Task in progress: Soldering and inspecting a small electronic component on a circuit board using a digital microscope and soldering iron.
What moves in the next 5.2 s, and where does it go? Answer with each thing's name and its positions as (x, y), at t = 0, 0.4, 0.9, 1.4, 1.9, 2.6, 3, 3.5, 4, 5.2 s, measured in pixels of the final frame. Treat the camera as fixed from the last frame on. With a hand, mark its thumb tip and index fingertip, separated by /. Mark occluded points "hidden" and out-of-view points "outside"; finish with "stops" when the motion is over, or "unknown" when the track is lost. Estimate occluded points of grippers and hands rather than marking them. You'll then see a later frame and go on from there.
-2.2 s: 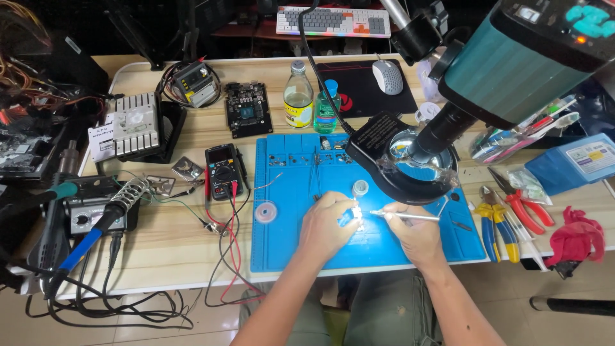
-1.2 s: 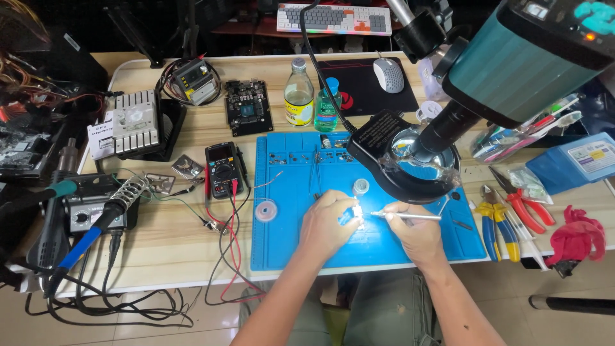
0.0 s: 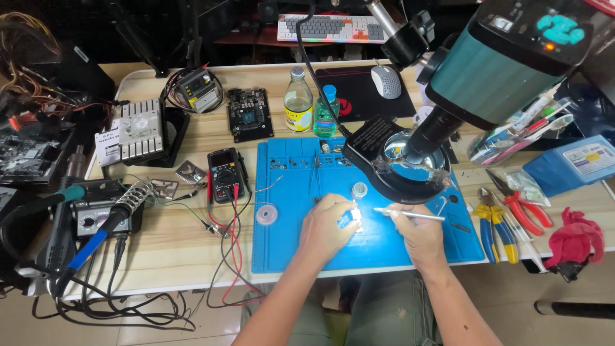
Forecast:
silver precision knife: (409, 214) (414, 214) (423, 213) (421, 200) hidden hidden hidden hidden hidden (408, 222)
left hand: (357, 222)/(354, 209) (356, 222)/(352, 208) (355, 223)/(350, 203) (344, 194)/(354, 176) (364, 192)/(363, 180) (364, 193)/(362, 179) (365, 193)/(362, 178) (365, 189)/(361, 175) (356, 180)/(355, 172) (345, 220)/(354, 198)
right hand: (392, 211)/(391, 209) (397, 209)/(392, 212) (404, 207)/(401, 202) (397, 196)/(396, 197) (389, 191)/(398, 211) (372, 181)/(378, 193) (372, 181)/(377, 191) (374, 181)/(377, 187) (375, 184)/(377, 186) (394, 221)/(393, 217)

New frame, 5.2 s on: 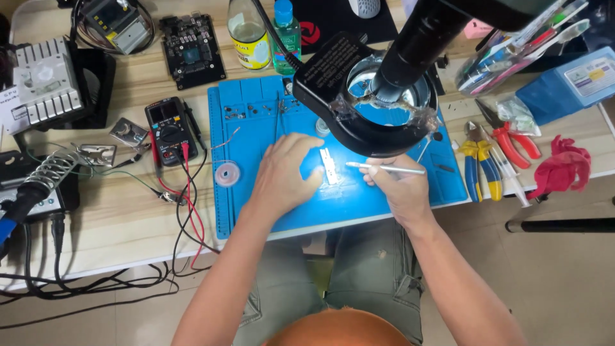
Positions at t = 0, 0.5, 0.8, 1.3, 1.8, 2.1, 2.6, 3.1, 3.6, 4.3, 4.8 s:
left hand: (316, 172)/(324, 146) (330, 176)/(325, 158) stops
right hand: (371, 169)/(369, 164) (367, 170)/(365, 161) (367, 171)/(363, 162) (366, 175)/(364, 166) (364, 176)/(363, 168) (364, 176)/(363, 165) (371, 157)/(370, 153) (369, 155)/(366, 153) (368, 160)/(366, 155) (364, 173)/(364, 162) (364, 176)/(364, 165)

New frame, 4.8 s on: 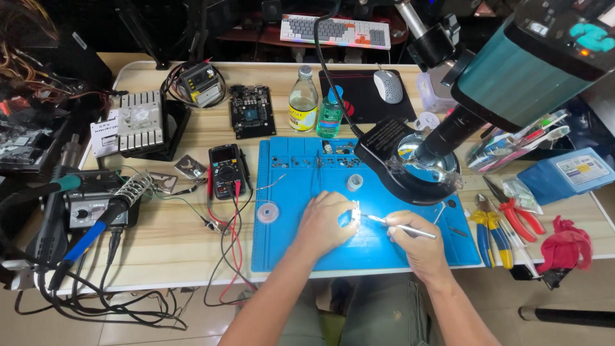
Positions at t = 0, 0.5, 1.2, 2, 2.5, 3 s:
silver precision knife: (402, 227) (404, 220) (405, 214) (404, 221) (402, 222) (407, 213)
right hand: (388, 229)/(388, 219) (391, 219)/(392, 213) (394, 212)/(395, 210) (389, 223)/(392, 210) (388, 224)/(391, 210) (397, 210)/(396, 210)

